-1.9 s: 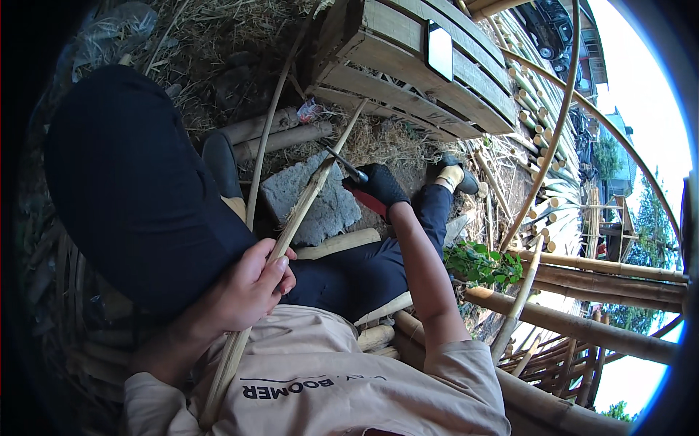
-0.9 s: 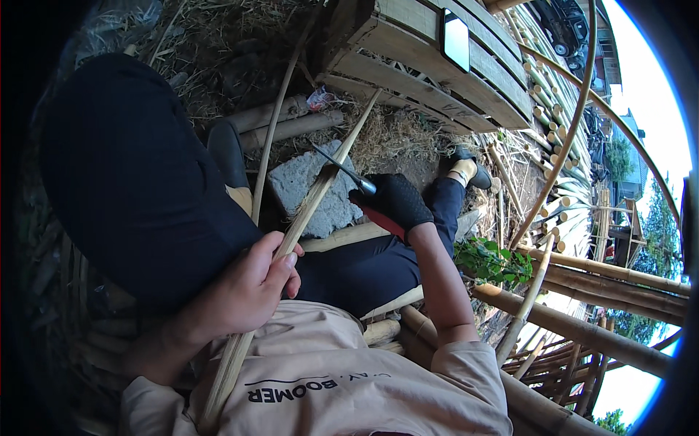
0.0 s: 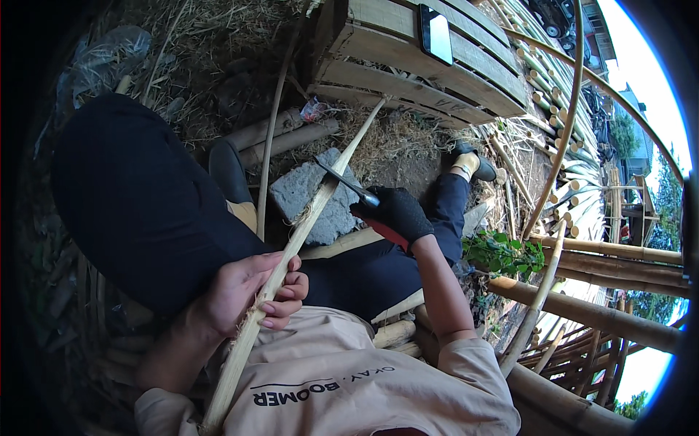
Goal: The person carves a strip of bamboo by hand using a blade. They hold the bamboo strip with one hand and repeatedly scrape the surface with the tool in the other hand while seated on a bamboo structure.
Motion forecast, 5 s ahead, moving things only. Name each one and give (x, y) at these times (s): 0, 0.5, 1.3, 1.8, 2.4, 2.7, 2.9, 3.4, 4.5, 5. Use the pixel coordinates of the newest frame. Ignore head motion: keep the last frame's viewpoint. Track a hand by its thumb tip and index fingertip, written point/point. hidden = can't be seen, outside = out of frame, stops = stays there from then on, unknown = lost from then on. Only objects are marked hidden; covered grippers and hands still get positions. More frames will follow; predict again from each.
pale split bamboo strip: (293, 247) (295, 248) (296, 253) (299, 252) (291, 236) (283, 224) (290, 227) (254, 223) (267, 224) (265, 228)
metal carving knife: (356, 189) (353, 186) (356, 187) (357, 186) (352, 185) (330, 179) (333, 178) (301, 163) (318, 163) (317, 164)
left hand: (282, 253)/(293, 270) (277, 237)/(291, 269) (297, 250)/(310, 252) (304, 254)/(314, 251) (299, 253)/(296, 257) (289, 234)/(288, 243) (283, 242)/(287, 254) (256, 259)/(238, 254) (265, 243)/(253, 238) (258, 249)/(245, 246)
right hand: (353, 212)/(364, 202) (346, 210)/(357, 208) (341, 208)/(352, 210) (347, 219)/(356, 220) (349, 219)/(358, 200) (331, 213)/(339, 195) (330, 205)/(338, 201) (321, 197)/(332, 182) (327, 191)/(337, 182) (324, 190)/(334, 179)

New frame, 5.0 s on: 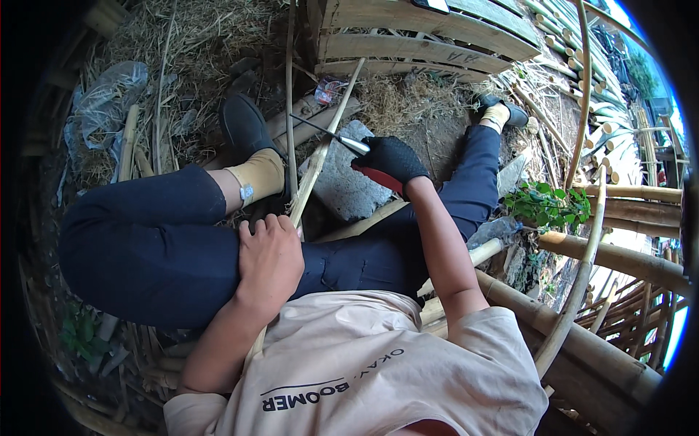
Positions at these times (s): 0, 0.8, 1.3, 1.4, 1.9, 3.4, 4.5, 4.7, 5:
pale split bamboo strip: (297, 210) (307, 212) (308, 216) (308, 211) (308, 212) (304, 216) (313, 204) stops
metal carving knife: (341, 140) (351, 147) (365, 129) (377, 118) (356, 154) (366, 134) stops
left hand: (293, 231)/(280, 231) (306, 229)/(296, 235) (305, 235)/(297, 242) (305, 236)/(298, 241) (311, 229)/(300, 239) (188, 170)/(244, 154) (311, 212)/(301, 230) (311, 207)/(306, 227) (315, 207)/(316, 220)
right hand: (353, 164)/(362, 151) (359, 166)/(370, 159) (380, 146)/(384, 143) (386, 135)/(395, 133) (362, 172)/(367, 167) (375, 150)/(378, 141) stops

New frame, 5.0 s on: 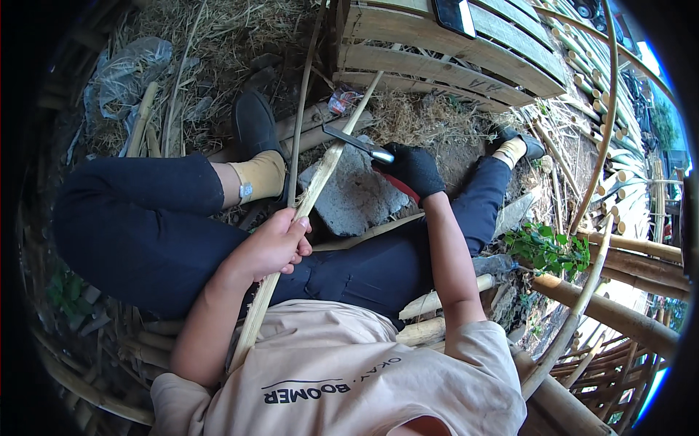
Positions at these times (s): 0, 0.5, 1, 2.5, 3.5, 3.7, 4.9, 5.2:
metal carving knife: (369, 149) (361, 156) (362, 156) (377, 138) (363, 135) (372, 126) (373, 141) (374, 144)
right hand: (376, 165)/(382, 155) (365, 175)/(372, 164) (366, 177)/(371, 166) (385, 149)/(392, 147) (373, 145)/(376, 140) (377, 138)/(381, 135) (379, 151)/(385, 149) (377, 159)/(384, 157)

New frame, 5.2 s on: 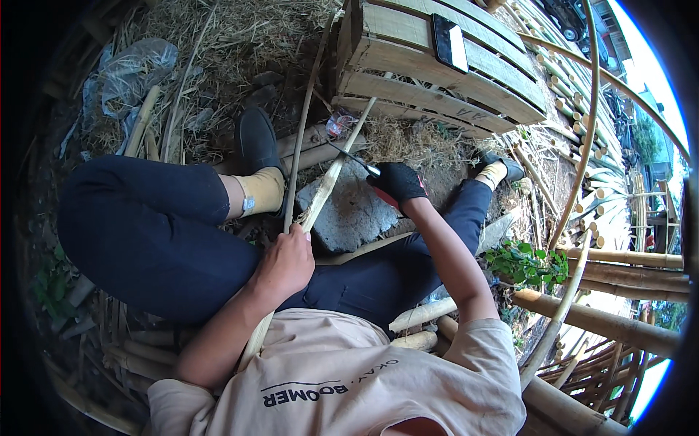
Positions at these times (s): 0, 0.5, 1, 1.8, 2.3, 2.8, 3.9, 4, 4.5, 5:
metal carving knife: (366, 166) (348, 172) (360, 172) (361, 156) (369, 151) (388, 137) (371, 140) (361, 152) (357, 160) (365, 162)
right hand: (369, 180)/(375, 178) (363, 183)/(367, 181) (371, 180)/(375, 178) (368, 172)/(374, 168) (379, 167)/(385, 161) (396, 154)/(401, 151) (385, 152)/(388, 152) (376, 160)/(377, 157) (373, 168)/(374, 165) (375, 166)/(378, 161)

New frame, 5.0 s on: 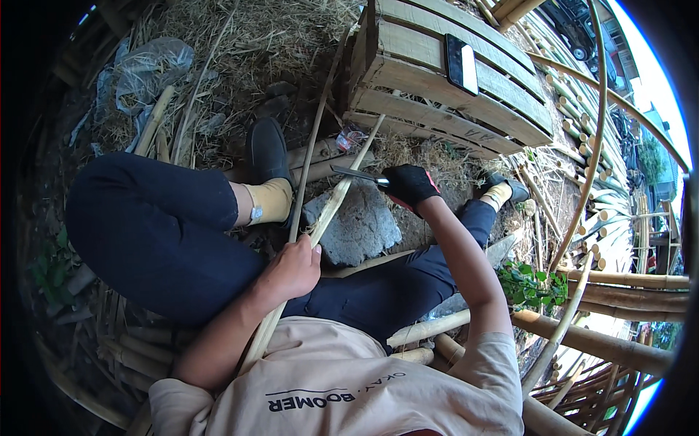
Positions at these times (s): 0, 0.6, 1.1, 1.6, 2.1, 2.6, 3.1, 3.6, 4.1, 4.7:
metal carving knife: (375, 179) (363, 196) (369, 208) (363, 200) (366, 205) (367, 205) (373, 198) (396, 168) (376, 189) (379, 186)
right hand: (385, 183)/(388, 179) (368, 211)/(375, 203) (371, 221)/(376, 214) (365, 216)/(376, 209) (371, 222)/(380, 212) (365, 220)/(373, 215) (370, 212)/(379, 212) (397, 188)/(405, 186) (377, 203)/(386, 201) (381, 201)/(389, 197)

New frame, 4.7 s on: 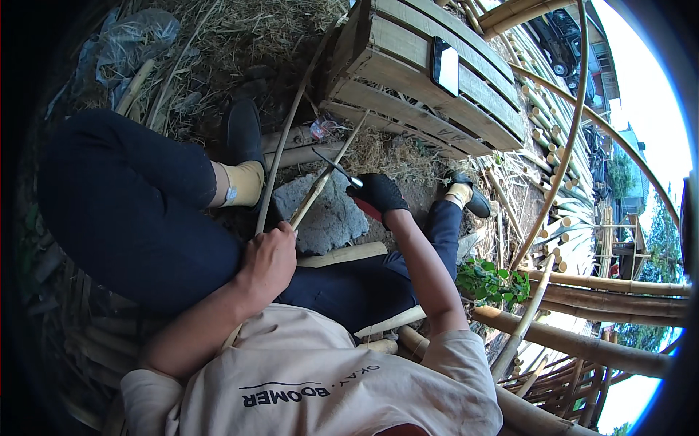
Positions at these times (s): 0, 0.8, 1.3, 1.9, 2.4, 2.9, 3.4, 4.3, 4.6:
metal carving knife: (348, 177) (344, 191) (339, 186) (336, 183) (348, 170) (355, 185) (349, 190) (345, 187) (374, 167)
right hand: (349, 192)/(357, 188) (345, 212)/(356, 208) (346, 207)/(357, 194) (339, 204)/(348, 193) (347, 190)/(357, 188) (350, 198)/(362, 190) (342, 201)/(353, 201) (344, 198)/(351, 199) (372, 182)/(378, 184)

